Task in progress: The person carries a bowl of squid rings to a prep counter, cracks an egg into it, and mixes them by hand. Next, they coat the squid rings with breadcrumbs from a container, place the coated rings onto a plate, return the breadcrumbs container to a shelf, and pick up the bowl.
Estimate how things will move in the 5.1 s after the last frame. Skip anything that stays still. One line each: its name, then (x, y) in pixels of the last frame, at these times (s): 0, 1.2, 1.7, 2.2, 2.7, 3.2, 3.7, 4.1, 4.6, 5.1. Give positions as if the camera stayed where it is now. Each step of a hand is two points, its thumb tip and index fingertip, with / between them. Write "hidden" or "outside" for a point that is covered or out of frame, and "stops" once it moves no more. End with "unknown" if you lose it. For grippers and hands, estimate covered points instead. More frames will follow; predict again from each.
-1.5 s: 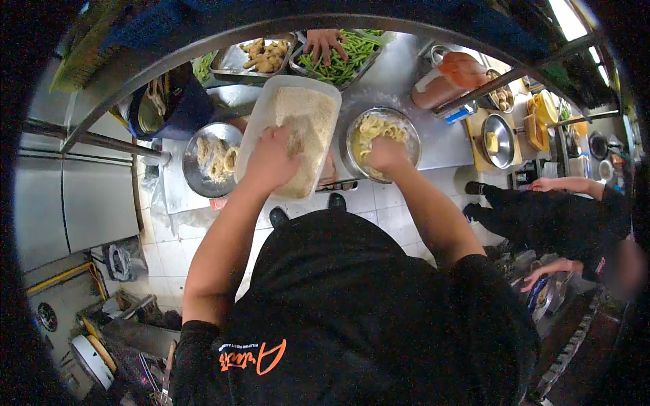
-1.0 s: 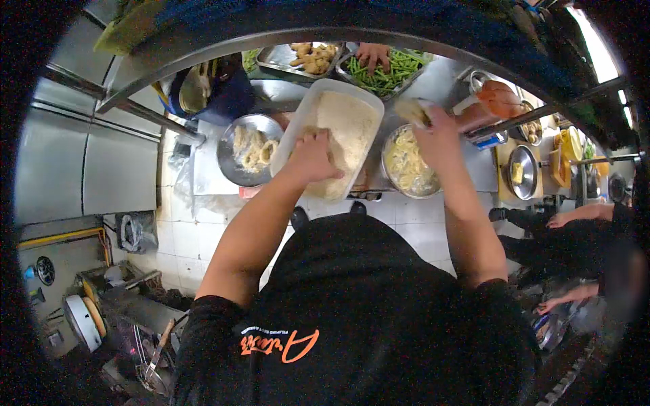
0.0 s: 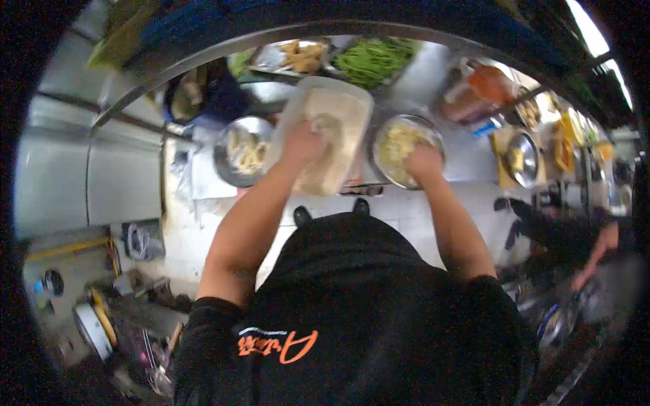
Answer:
squid ring: hidden (323, 126) (324, 128) (271, 132) hidden hidden hidden hidden hidden hidden
small bunch of squid rings: hidden hidden hidden hidden hidden (431, 121) (345, 92) (334, 99) (333, 101) (336, 113)
left hand: (320, 131)/(313, 126) (325, 154)/(312, 138) (326, 139)/(321, 124) (276, 137)/(273, 126) (249, 136)/(245, 130) (331, 167)/(318, 122) (329, 166)/(306, 120) (325, 164)/(306, 126) (334, 142)/(321, 131) (339, 126)/(330, 112)
right hand: (410, 161)/(417, 151) (392, 149)/(395, 134) (422, 151)/(425, 144) (417, 157)/(418, 142) (427, 147)/(428, 138) (428, 128)/(429, 116) (343, 103)/(343, 89) (344, 111)/(341, 94) (413, 138)/(417, 125) (420, 147)/(422, 134)

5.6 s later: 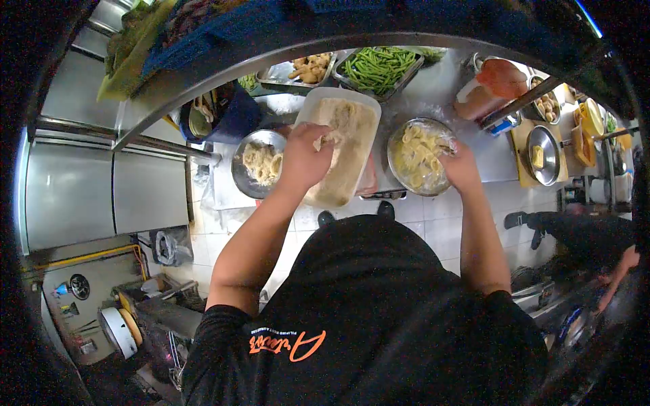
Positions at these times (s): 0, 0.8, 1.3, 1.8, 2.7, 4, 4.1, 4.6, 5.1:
squid ring: hidden hidden hidden hidden hidden (447, 134) (439, 115) (345, 133) (338, 136)
left hand: (332, 142)/(327, 129) (336, 187)/(328, 158) (347, 134)/(340, 111) (336, 166)/(326, 144) (260, 157)/(256, 149) (345, 176)/(326, 136) (346, 178)/(325, 139) (347, 163)/(335, 145) (339, 148)/(335, 137)
right hand: (439, 155)/(440, 142) (442, 163)/(443, 151) (441, 160)/(443, 151) (447, 165)/(446, 154) (442, 161)/(438, 149) (446, 138)/(447, 127) (430, 125)/(432, 109) (403, 152)/(408, 135) (434, 162)/(436, 151)

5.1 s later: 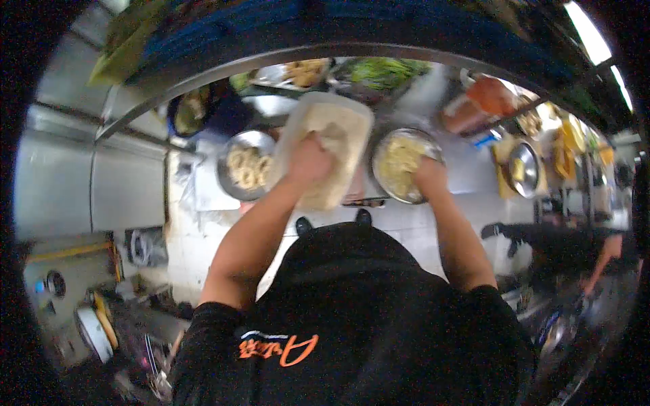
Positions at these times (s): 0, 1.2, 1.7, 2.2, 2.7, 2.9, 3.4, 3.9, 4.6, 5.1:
squid ring: hidden hidden hidden (385, 116) (318, 156) (318, 156) (318, 151) (287, 146) hidden hidden
left hand: (328, 154)/(324, 142) (330, 157)/(323, 136) (314, 164)/(319, 153) (283, 161)/(279, 148) (283, 159)/(282, 150) (280, 153)/(274, 133) (326, 168)/(317, 152) (292, 150)/(289, 139) (322, 169)/(306, 150) (337, 156)/(329, 137)
right hand: (417, 171)/(420, 161) (417, 167)/(418, 155) (409, 171)/(414, 161) (376, 129)/(378, 111) (408, 156)/(411, 141) (423, 161)/(428, 150) (425, 171)/(427, 159) (419, 175)/(424, 165) (358, 138)/(357, 120) (421, 160)/(423, 149)

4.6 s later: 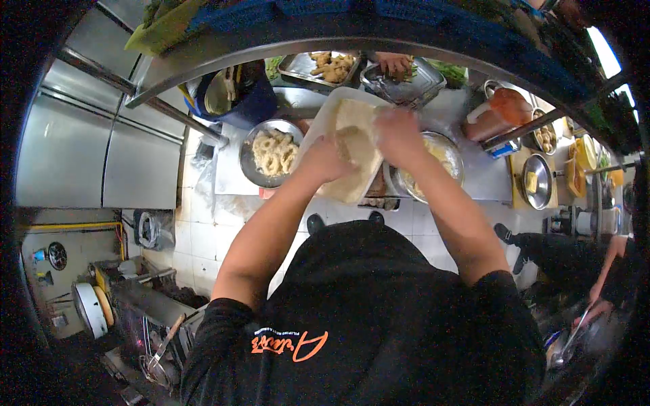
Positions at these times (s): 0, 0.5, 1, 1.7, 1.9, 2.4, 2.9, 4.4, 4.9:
squid ring: hidden hidden hidden (379, 129) (358, 147) (354, 140) (269, 129) hidden hidden
squid ring: hidden hidden hidden hidden hidden hidden (432, 125) hidden (276, 136)
left hand: (348, 162)/(333, 144) (364, 152)/(356, 133) (313, 133)/(306, 121) (348, 166)/(334, 140) (353, 173)/(343, 152) (350, 152)/(350, 142) (275, 139)/(266, 128) (339, 162)/(334, 145) (270, 141)/(265, 132)
right hand: (387, 135)/(387, 118) (442, 163)/(445, 153) (416, 148)/(425, 140) (383, 140)/(383, 124) (418, 151)/(420, 139) (427, 151)/(435, 147) (434, 124)/(437, 113) (441, 170)/(446, 157) (388, 140)/(387, 122)

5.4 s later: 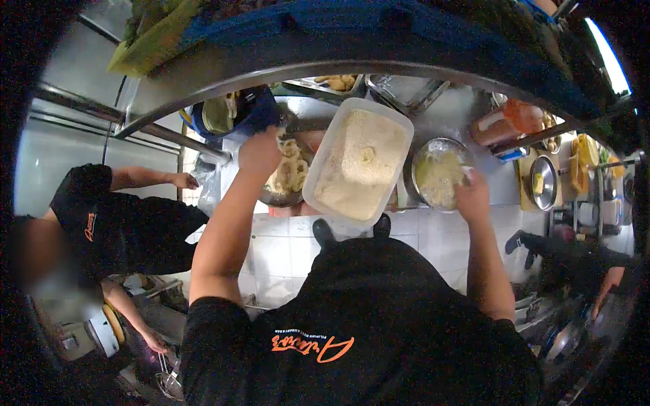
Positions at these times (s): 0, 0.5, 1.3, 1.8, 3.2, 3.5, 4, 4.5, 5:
steel bowl of egg batter: (444, 174) (444, 174) (444, 174) (444, 174) (444, 174) (382, 167) (219, 221) (164, 203) (141, 159)
squid ring: (368, 154) (368, 154) (291, 152) hidden hidden hidden hidden hidden hidden
left hand: (273, 146)/(272, 138) (352, 191)/(347, 172) (295, 165)/(283, 153) (357, 231)/(347, 224) unknown
right hand: (452, 187)/(458, 171) (473, 175)/(475, 162) (472, 169)/(472, 159) (471, 182)/(476, 184) (443, 164)/(444, 154) (414, 142)/(412, 130) (218, 193)/(221, 185) (166, 185)/(168, 177) (140, 150)/(147, 142)

